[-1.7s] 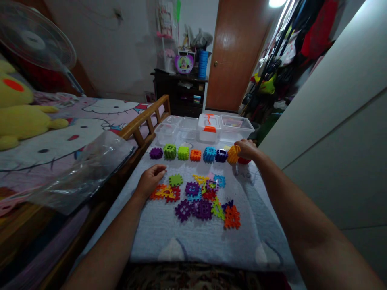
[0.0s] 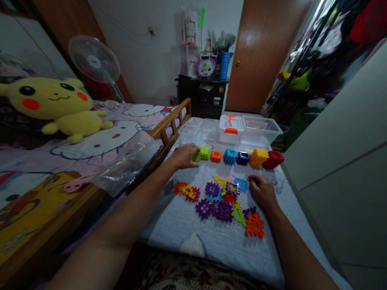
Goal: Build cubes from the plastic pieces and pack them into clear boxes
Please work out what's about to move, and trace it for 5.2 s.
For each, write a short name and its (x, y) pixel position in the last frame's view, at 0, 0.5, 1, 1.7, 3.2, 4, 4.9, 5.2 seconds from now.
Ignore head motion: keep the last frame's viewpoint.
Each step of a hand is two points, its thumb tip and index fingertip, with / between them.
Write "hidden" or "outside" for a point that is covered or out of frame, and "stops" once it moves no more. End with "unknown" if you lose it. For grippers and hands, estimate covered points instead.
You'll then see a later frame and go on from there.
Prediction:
green square piece: (197, 155) (193, 148) (192, 147) hidden hidden hidden hidden hidden
orange square piece: (181, 188) (181, 188) (181, 188) (186, 181) (190, 178) (219, 153) stops
yellow triangle piece: (190, 193) (190, 193) (190, 193) (195, 183) (206, 177) stops
left hand: (195, 164)/(199, 155) (190, 153)/(196, 147) (190, 164)/(198, 158) (192, 187)/(193, 174) (190, 184)/(192, 176) (218, 161)/(220, 151) (214, 166)/(220, 156) (196, 196)/(202, 190)

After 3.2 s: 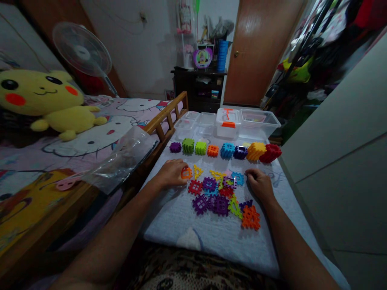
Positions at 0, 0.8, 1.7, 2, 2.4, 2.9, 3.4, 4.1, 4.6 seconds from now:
orange square piece: (186, 173) (215, 147) (214, 148) (214, 148) hidden hidden hidden hidden hidden
purple square piece: (209, 184) (209, 184) (209, 184) (209, 184) (209, 184) (209, 184) (211, 183) (230, 179) (197, 163)
purple square piece: (229, 182) (229, 182) (229, 182) (229, 182) (229, 182) (229, 182) (229, 182) (231, 182) (197, 165)
left hand: (186, 179)/(188, 171) (214, 155)/(217, 145) (211, 160)/(217, 150) (192, 191)/(199, 184) (192, 192)/(195, 186) (195, 192)/(200, 178) (208, 190)/(212, 180) (229, 188)/(230, 179) (196, 171)/(200, 160)

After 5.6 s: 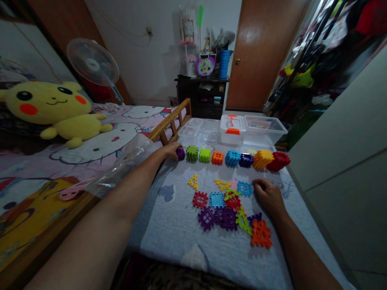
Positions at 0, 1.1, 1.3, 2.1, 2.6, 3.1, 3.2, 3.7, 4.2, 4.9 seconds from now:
light blue square piece: (216, 200) (216, 200) (216, 200) (218, 200) (216, 186) (212, 189) stops
light blue square piece: (244, 188) (244, 188) (244, 188) (244, 187) (249, 184) (246, 189) (246, 190) (223, 183) (212, 188) (211, 187)
left hand: (177, 159)/(182, 151) (175, 160)/(180, 145) (186, 171)/(191, 160) (212, 204)/(216, 196) (208, 187)/(212, 186) (201, 190)/(211, 182) (199, 187)/(206, 180) (195, 179)/(198, 179) (195, 181)/(197, 179) (195, 182)/(198, 180)
right hand: (257, 185)/(253, 184) (257, 185)/(252, 184) (257, 186)/(252, 184) (246, 193)/(245, 183) (256, 187)/(256, 187) (247, 197)/(246, 185) (247, 196)/(246, 185) (224, 191)/(221, 178) (211, 196)/(213, 186) (210, 195)/(214, 185)

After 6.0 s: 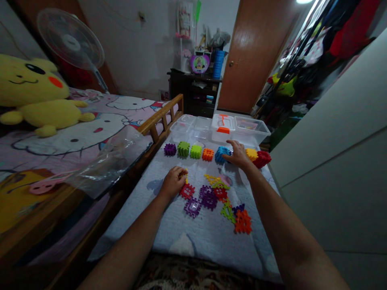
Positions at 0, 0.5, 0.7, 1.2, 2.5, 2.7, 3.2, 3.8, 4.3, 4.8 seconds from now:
red square piece: (187, 191) (187, 191) (187, 188) (188, 190) (201, 176) stops
red square piece: (221, 194) (221, 194) (221, 194) (221, 194) (220, 193) (220, 191) (222, 184) (228, 180) (228, 179) (202, 172)
lime green triangle piece: (228, 212) (228, 212) (228, 212) (228, 212) (228, 212) (224, 204) (219, 209) stops
left hand: (184, 177)/(188, 175) (185, 175)/(187, 173) (191, 190)/(192, 189) (185, 198)/(192, 195) (193, 175)/(195, 169) (188, 173)/(189, 168) (188, 174)/(189, 171) stops
right hand: (225, 155)/(226, 143) (236, 181)/(234, 178) (235, 180)/(234, 177) (237, 180)/(234, 177) (225, 198)/(221, 191) (223, 194)/(222, 193) (230, 185)/(230, 187) (238, 178)/(235, 175) (229, 186)/(227, 174) (202, 179)/(200, 169)

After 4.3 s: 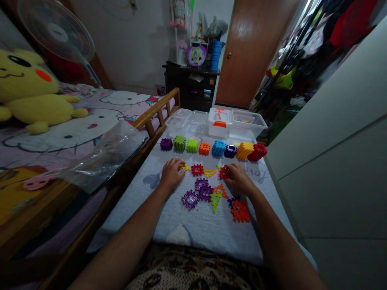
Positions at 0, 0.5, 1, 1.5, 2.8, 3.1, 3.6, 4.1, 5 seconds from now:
red square piece: (197, 170) (197, 170) (197, 171) (197, 171) (259, 148) (261, 148) hidden hidden hidden
red square piece: (224, 172) (198, 166) (197, 168) (197, 168) (260, 146) (261, 146) hidden hidden hidden
left hand: (183, 170)/(185, 165) (183, 169)/(185, 166) (183, 169)/(185, 166) (182, 167)/(185, 165) (182, 169)/(184, 165) (182, 169)/(184, 166) (182, 169)/(184, 166) (184, 170)/(185, 168) (199, 174)/(204, 171)
right hand: (225, 179)/(223, 168) (199, 173)/(196, 163) (198, 175)/(195, 164) (198, 176)/(197, 165) (262, 154)/(259, 144) (259, 156)/(258, 144) (227, 179)/(222, 173) (233, 181)/(228, 182) (232, 180)/(227, 180)

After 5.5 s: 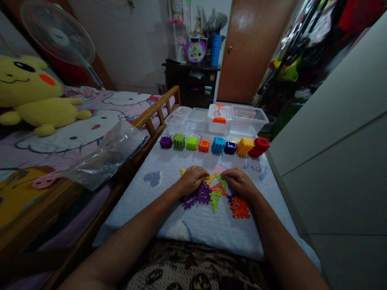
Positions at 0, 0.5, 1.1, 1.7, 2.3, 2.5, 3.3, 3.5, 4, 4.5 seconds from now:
purple square piece: (189, 201) (189, 201) (189, 201) (189, 201) (189, 201) (185, 201) (185, 191) (186, 191) (186, 190) (174, 186)
purple square piece: (203, 189) (203, 189) (197, 191) (192, 184) (177, 189) (175, 183) hidden hidden hidden (168, 180)
left hand: (204, 178)/(210, 179) (185, 173)/(189, 168) (196, 190)/(199, 179) (188, 184)/(193, 181) (184, 200)/(184, 188) (187, 213)/(187, 198) (184, 198)/(192, 183) (182, 197)/(192, 184) (183, 195)/(189, 184) (169, 192)/(173, 176)
right hand: (229, 179)/(222, 177) (235, 175)/(229, 173) (239, 173)/(234, 171) (238, 172)/(234, 171) (238, 173)/(234, 171) (238, 172)/(234, 171) (238, 173)/(233, 173) (235, 174)/(232, 174) (240, 183)/(235, 179) (249, 185)/(245, 185)

